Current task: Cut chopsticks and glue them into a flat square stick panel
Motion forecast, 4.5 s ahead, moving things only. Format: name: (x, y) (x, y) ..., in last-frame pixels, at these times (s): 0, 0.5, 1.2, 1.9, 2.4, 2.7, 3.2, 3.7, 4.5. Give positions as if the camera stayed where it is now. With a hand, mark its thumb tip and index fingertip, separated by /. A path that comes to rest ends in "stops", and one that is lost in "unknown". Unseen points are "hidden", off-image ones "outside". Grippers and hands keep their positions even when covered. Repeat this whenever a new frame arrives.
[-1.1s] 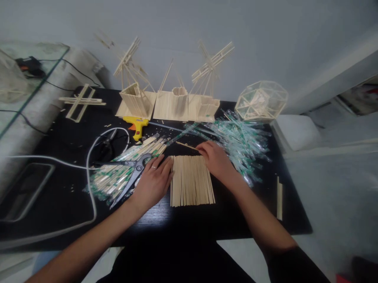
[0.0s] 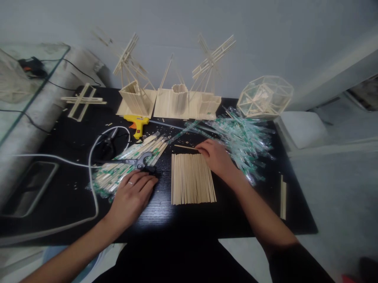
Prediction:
wooden chopstick: (194, 149) (184, 152) (191, 152) stops
wooden chopstick: hidden hidden (226, 173) (193, 195) (189, 214) (192, 207) (193, 205) (191, 204) (190, 204)
left hand: (152, 184)/(159, 181) (165, 162)/(168, 162) (181, 161)/(182, 151) (174, 191)/(177, 187) (175, 218)/(176, 218) (178, 210)/(177, 210) (181, 207)/(180, 207) (195, 185)/(193, 158) (197, 180)/(195, 157)
right hand: (200, 149)/(194, 150) (189, 152)/(184, 154) (212, 160)/(212, 154) (216, 193)/(212, 195) (200, 214)/(197, 213) (216, 206)/(219, 194) (213, 205)/(214, 195) (205, 205)/(212, 183) (203, 202)/(205, 185)

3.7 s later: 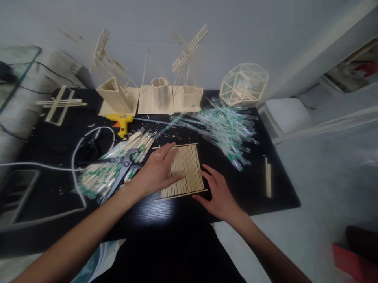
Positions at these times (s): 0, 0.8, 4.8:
wooden chopstick: (175, 146) (177, 146) (162, 144)
left hand: (183, 175)/(179, 150) (185, 172)/(182, 149) (155, 182)/(160, 180)
right hand: (195, 194)/(199, 172) (193, 191)/(193, 174) (157, 185)/(162, 177)

